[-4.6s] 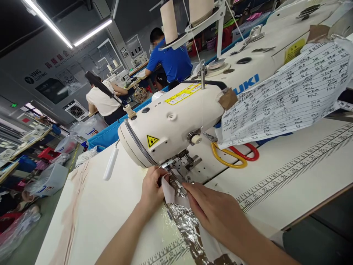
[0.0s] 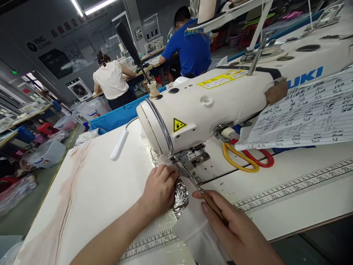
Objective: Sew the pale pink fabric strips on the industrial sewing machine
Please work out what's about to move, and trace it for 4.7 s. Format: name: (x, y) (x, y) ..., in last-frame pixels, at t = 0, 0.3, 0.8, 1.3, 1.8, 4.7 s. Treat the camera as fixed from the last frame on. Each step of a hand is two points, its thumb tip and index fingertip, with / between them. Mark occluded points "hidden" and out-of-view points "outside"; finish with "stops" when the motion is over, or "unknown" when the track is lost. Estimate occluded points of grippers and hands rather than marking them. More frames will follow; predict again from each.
pale pink sheer fabric strip: (193, 217) (192, 217) (187, 204) (188, 209) (181, 196) (199, 219)
wooden-handled sewing awl: (211, 203) (207, 200) (214, 208) (223, 219) hidden hidden
left hand: (173, 181)/(183, 174) (172, 179)/(178, 170) (175, 180)/(174, 170) (166, 167)/(172, 168) (169, 166)/(174, 168) (176, 189)/(181, 170)

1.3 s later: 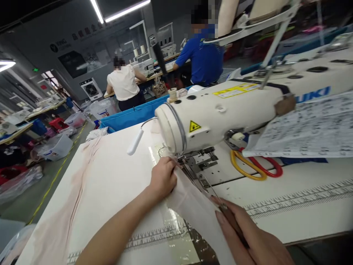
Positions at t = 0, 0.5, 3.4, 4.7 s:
pale pink sheer fabric strip: (194, 208) (188, 196) (204, 219) (196, 206)
wooden-handled sewing awl: (229, 218) hidden hidden (203, 201)
left hand: (174, 168)/(180, 169) (178, 167)/(182, 170) (183, 189)/(189, 172) (184, 188)/(188, 170)
right hand: (221, 216)/(210, 200) (210, 193)/(199, 182) unknown

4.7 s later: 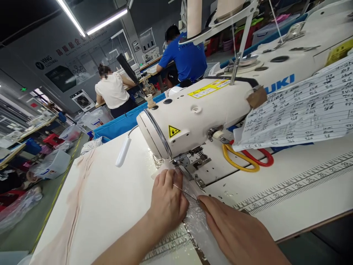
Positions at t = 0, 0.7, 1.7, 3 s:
pale pink sheer fabric strip: (194, 210) (197, 210) (193, 195) (158, 161)
wooden-handled sewing awl: (201, 203) (217, 219) (248, 223) (206, 220)
left hand: (181, 191)/(183, 172) (187, 197)/(187, 177) (191, 203)/(188, 180) (183, 188)/(181, 172)
right hand: (218, 208)/(203, 203) (229, 222)/(214, 214) (240, 220)/(231, 212) (198, 211)/(188, 201)

